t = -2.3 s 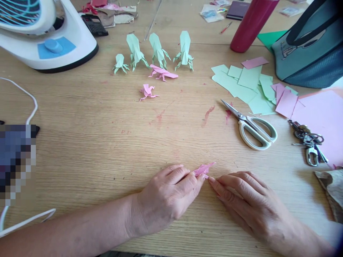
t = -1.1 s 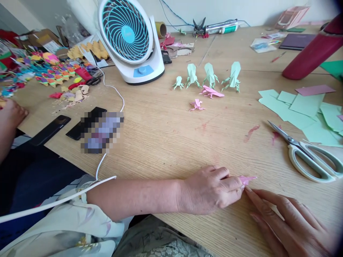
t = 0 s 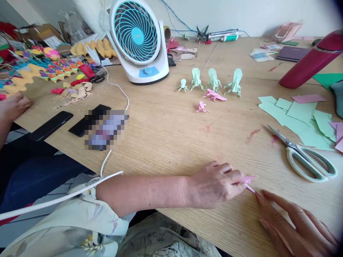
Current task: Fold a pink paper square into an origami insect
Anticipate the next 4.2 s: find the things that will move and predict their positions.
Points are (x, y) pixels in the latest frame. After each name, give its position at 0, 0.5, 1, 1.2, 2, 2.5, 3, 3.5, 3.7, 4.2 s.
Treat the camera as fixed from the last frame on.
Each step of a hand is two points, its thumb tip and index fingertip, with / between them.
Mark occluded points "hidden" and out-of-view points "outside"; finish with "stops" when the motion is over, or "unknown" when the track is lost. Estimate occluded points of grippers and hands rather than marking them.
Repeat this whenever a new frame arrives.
partly folded pink origami insect: (247, 181) (247, 180) (244, 181) (246, 181) (236, 166) (229, 159) (229, 158) (231, 160) (229, 158) (227, 159)
left hand: (237, 189)/(254, 180) (235, 192)/(249, 183) (241, 192)/(254, 182) (245, 194)/(246, 185) (244, 177)/(236, 168) (245, 163)/(228, 156) (243, 160)/(226, 157) (246, 165)/(226, 161) stops

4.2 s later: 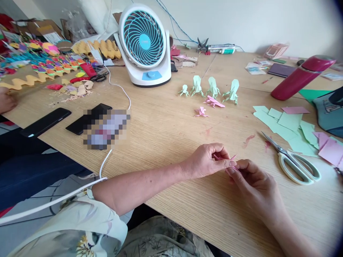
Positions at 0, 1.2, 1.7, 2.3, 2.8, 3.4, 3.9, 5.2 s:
partly folded pink origami insect: (227, 161) (232, 162) (231, 163) (237, 163) (240, 164) (245, 174) (244, 165) (240, 169)
left hand: (243, 167)/(226, 164) (230, 163)/(224, 162) (228, 162)/(228, 164) (234, 162)/(233, 165) (236, 168)/(235, 169) (237, 173)/(231, 179) (241, 172)/(238, 163) (243, 168)/(233, 168)
right hand: (227, 171)/(230, 172) (235, 166)/(235, 172) (232, 165)/(232, 170) (235, 165)/(235, 171) (242, 166)/(240, 173) (244, 172)/(240, 178) (244, 168)/(240, 169) (243, 169)/(234, 169)

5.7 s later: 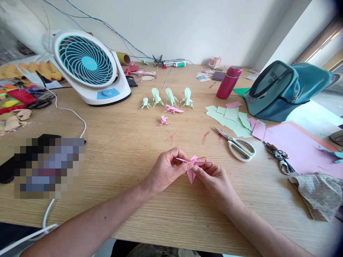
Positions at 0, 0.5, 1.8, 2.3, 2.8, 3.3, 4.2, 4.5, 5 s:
left hand: (197, 163)/(188, 166) (196, 163)/(186, 168) (196, 165)/(188, 167) (196, 167)/(192, 167) (198, 171)/(191, 173) (196, 166)/(188, 174) (194, 167)/(190, 173) (196, 169)/(191, 174) (194, 167)/(192, 171)
right hand: (192, 166)/(191, 168) (191, 167)/(191, 171) (190, 168)/(191, 170) (194, 164)/(196, 169) (193, 164)/(194, 168) (191, 169)/(193, 170) (192, 165)/(194, 170) (193, 166)/(193, 172) (195, 166)/(196, 174)

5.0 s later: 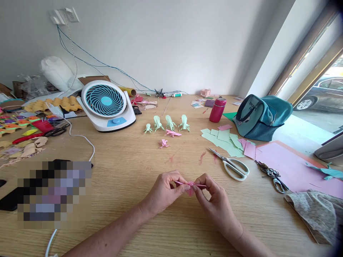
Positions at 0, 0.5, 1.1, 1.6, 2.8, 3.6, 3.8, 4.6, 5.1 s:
partly folded pink origami insect: (190, 187) (190, 189) (188, 190) (187, 186) (184, 187) (182, 185) (183, 184) (183, 182) (183, 180)
left hand: (192, 187)/(191, 191) (192, 189)/(189, 191) (194, 188)/(186, 194) (193, 184)/(188, 186) (190, 182)/(187, 188) (189, 182)/(184, 187) (190, 182)/(184, 187) (189, 179)/(185, 184) (187, 176)/(183, 182)
right hand: (194, 186)/(194, 194) (193, 189)/(194, 195) (192, 188)/(194, 196) (189, 187)/(190, 195) (194, 202)/(186, 202) (189, 200)/(187, 203) (188, 199)/(188, 201) (187, 193)/(193, 187) (187, 193)/(192, 187)

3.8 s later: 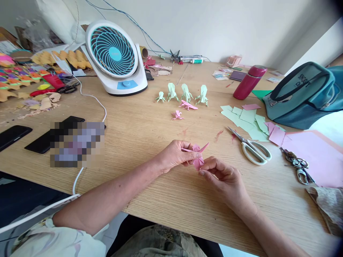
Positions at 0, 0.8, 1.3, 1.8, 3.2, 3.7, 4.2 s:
partly folded pink origami insect: (197, 157) (198, 155) (199, 153) (198, 153) (197, 153) (196, 171) (195, 170)
left hand: (206, 156)/(197, 160) (206, 153)/(200, 157) (205, 150)/(198, 155) (206, 149)/(199, 155) (203, 150)/(196, 156) (201, 172)/(196, 177) (198, 169)/(194, 174)
right hand: (201, 171)/(201, 173) (201, 166)/(208, 161) (202, 165)/(207, 161) (202, 166)/(203, 166) (203, 169)/(201, 171) (208, 177)/(201, 173) (203, 174)/(196, 172)

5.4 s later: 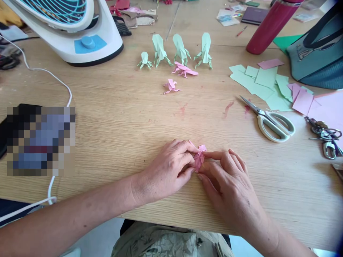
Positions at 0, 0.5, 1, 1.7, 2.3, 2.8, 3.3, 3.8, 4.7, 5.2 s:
left hand: (193, 165)/(197, 172) (193, 166)/(198, 171) (195, 167)/(198, 170) (195, 167)/(198, 164) (196, 166)/(199, 166) (192, 167)/(202, 166) (194, 168)/(204, 160) (199, 168)/(205, 160) (199, 151)/(200, 149) (212, 155)/(205, 161)
right hand: (203, 172)/(199, 172) (204, 173)/(199, 170) (205, 173)/(199, 170) (203, 173)/(199, 169) (203, 174)/(199, 166) (203, 177)/(201, 168) (203, 178)/(201, 170) (203, 179)/(201, 170) (207, 174)/(202, 173) (218, 166)/(218, 155)

